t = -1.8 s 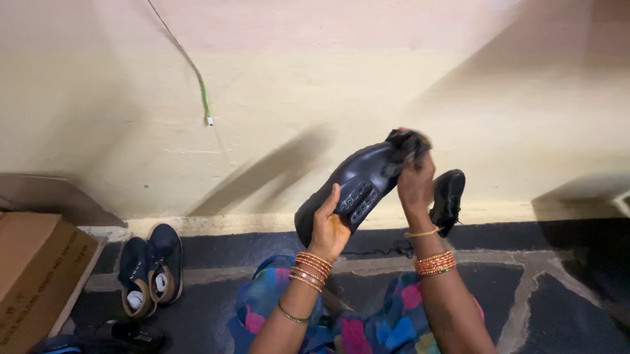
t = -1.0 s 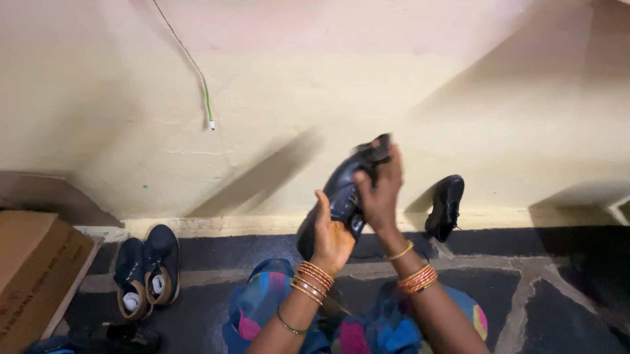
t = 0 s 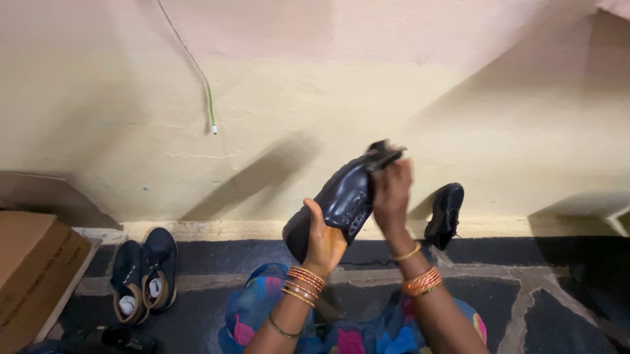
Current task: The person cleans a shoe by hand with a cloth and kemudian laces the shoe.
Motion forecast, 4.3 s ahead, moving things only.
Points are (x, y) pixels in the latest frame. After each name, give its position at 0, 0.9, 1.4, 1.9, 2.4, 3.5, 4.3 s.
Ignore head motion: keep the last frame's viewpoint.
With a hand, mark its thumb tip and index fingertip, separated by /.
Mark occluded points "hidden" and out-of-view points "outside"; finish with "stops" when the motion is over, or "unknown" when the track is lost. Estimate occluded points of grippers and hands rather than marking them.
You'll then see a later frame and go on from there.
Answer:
black leather shoe: (337, 203) (352, 184) (353, 200) (300, 189) (363, 206) (342, 204) (344, 212)
dark patterned cloth: (383, 156) (325, 215) (392, 158) (339, 246) (401, 190) (363, 177) (314, 222)
left hand: (307, 200)/(348, 186) (288, 192)/(334, 191) (320, 195)/(350, 191) (272, 189)/(297, 178) (332, 198)/(360, 196) (333, 210)/(364, 202) (352, 249)/(342, 221)
right hand: (376, 171)/(371, 165) (337, 209)/(325, 202) (396, 162)/(395, 145) (337, 277)/(319, 271) (366, 193)/(385, 172) (354, 205)/(355, 180) (323, 249)/(300, 239)

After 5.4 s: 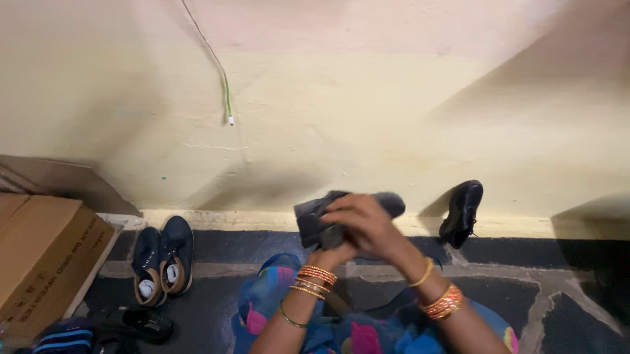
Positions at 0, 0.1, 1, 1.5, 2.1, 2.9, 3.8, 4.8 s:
black leather shoe: (341, 208) (334, 217) (337, 209) (340, 204) (343, 202) (343, 208) (341, 193) (350, 185)
dark patterned cloth: (331, 226) (362, 201) (356, 204) (355, 208) (334, 217) (414, 180) (370, 186) (359, 190)
left hand: (349, 230)/(347, 217) (338, 218)/(337, 207) (360, 223)/(351, 209) (360, 225)/(349, 212) (355, 225)/(353, 214) (357, 226)/(354, 209) (351, 217)/(357, 209) (301, 182)/(345, 176)
right hand: (344, 228)/(328, 218) (372, 211)/(359, 200) (368, 212)/(353, 200) (359, 225)/(343, 211) (340, 239)/(325, 228) (413, 186)/(405, 178) (380, 189)/(368, 172) (368, 198)/(352, 190)

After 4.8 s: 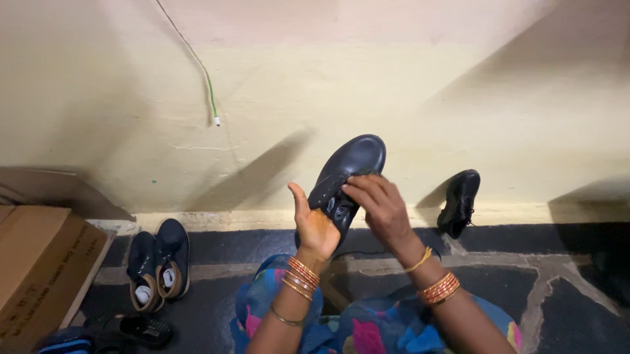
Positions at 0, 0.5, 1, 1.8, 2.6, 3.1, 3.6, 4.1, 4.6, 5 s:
black leather shoe: (341, 187) (338, 187) (343, 184) (351, 195) (339, 189) (324, 194) (346, 188) (318, 181) (328, 181) (293, 180)
dark patterned cloth: (349, 192) (341, 202) (334, 194) (375, 152) (379, 162) (322, 187) (349, 211) (332, 204) (335, 202) (313, 216)
left hand: (290, 186)/(335, 177) (306, 184)/(338, 179) (308, 190)/(345, 187) (312, 188)/(343, 185) (332, 187)/(336, 177) (308, 187)/(323, 181) (330, 194)/(346, 189) (293, 185)/(325, 174) (305, 183)/(329, 176) (258, 180)/(289, 168)
right hand: (359, 200)/(342, 192) (349, 215)/(335, 210) (346, 207)/(337, 190) (378, 178)/(369, 164) (384, 170)/(385, 149) (337, 207)/(325, 180) (352, 206)/(346, 187) (345, 221)/(333, 199) (347, 209)/(330, 193) (325, 237)/(310, 221)

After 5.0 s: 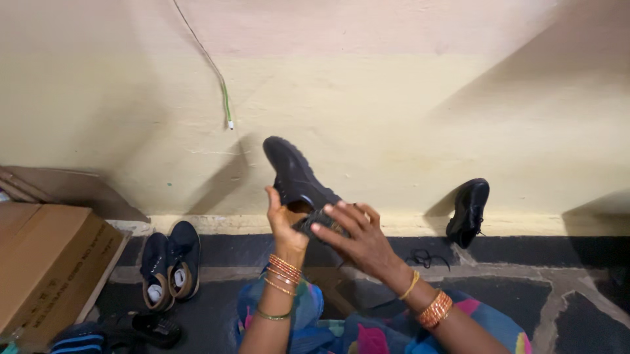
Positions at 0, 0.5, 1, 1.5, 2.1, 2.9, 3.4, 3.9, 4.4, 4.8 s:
black leather shoe: (300, 187) (314, 196) (328, 192) (319, 195) (314, 206) (345, 193) (352, 213) (300, 184) (348, 228) (357, 227)
dark patterned cloth: (319, 222) (329, 217) (328, 211) (323, 207) (343, 219) (356, 222) (369, 196) (356, 257) (404, 187) (408, 190)
left hand: (266, 186)/(297, 175) (307, 185)/(340, 194) (283, 196)/(321, 189) (323, 202)/(334, 195) (291, 190)/(305, 192) (337, 202)/(347, 202) (344, 208)/(354, 210) (280, 185)/(303, 181) (338, 225)/(342, 231) (330, 213)/(347, 210)
right hand: (330, 243)/(315, 227) (340, 236)/(322, 215) (342, 230)/(325, 223) (345, 216)/(331, 194) (354, 233)/(344, 214) (364, 213)/(353, 199) (382, 199)/(368, 185) (356, 257)/(337, 249) (410, 190)/(400, 191) (417, 189)/(408, 167)

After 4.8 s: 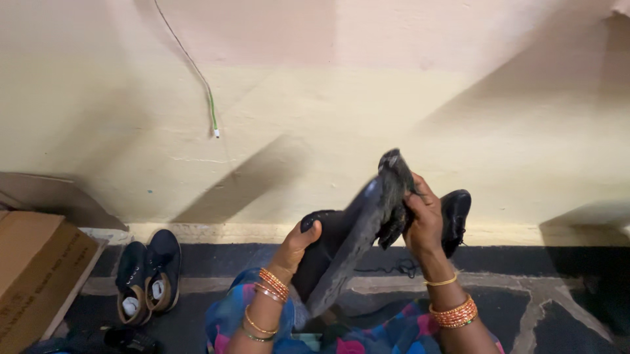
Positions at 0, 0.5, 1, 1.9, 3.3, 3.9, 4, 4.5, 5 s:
black leather shoe: (345, 236) (296, 202) (292, 209) (294, 207) (312, 209) (312, 209) (312, 209) (304, 208) (309, 208)
dark patterned cloth: (395, 200) (332, 219) (328, 221) (319, 225) (331, 224) (345, 233) (342, 239) (326, 241) (343, 229)
left hand: (318, 222)/(335, 219) (264, 197)/(294, 185) (276, 200)/(291, 195) (278, 203)/(302, 200) (304, 207)/(317, 209) (308, 206)/(319, 208) (311, 206)/(322, 211) (308, 203)/(318, 211) (315, 207)/(324, 208)
right hand: (404, 199)/(394, 177) (342, 236)/(336, 214) (342, 244)/(337, 216) (325, 260)/(310, 237) (324, 258)/(326, 222) (347, 223)/(342, 206) (336, 230)/(331, 214) (315, 266)/(320, 215) (342, 225)/(333, 213)

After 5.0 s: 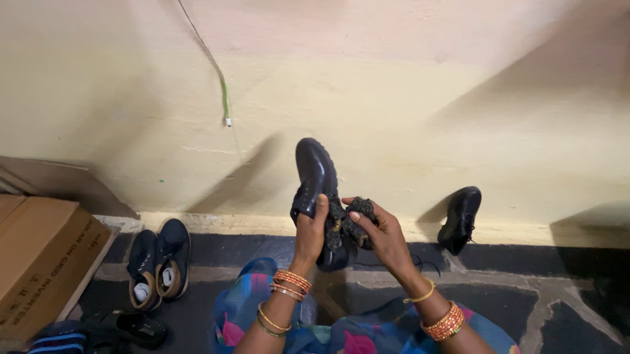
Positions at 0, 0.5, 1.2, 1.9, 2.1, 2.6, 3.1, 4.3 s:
black leather shoe: (318, 199) (320, 200) (321, 200) (319, 199) (299, 189) (321, 200) (354, 226) (349, 215)
dark patterned cloth: (352, 221) (349, 220) (340, 214) (342, 226) (331, 223) (347, 220) (371, 215) (389, 200)
left hand: (324, 197)/(333, 199) (338, 206)/(340, 212) (318, 201)/(333, 213) (315, 199)/(320, 207) (299, 195)/(307, 201) (327, 205)/(329, 199) (335, 213)/(347, 212) (351, 258)/(348, 258)
right hand: (352, 216)/(343, 205) (364, 203)/(355, 204) (350, 227)/(338, 205) (341, 224)/(341, 208) (330, 229)/(330, 213) (343, 222)/(345, 210) (372, 217)/(363, 198) (388, 205)/(376, 189)

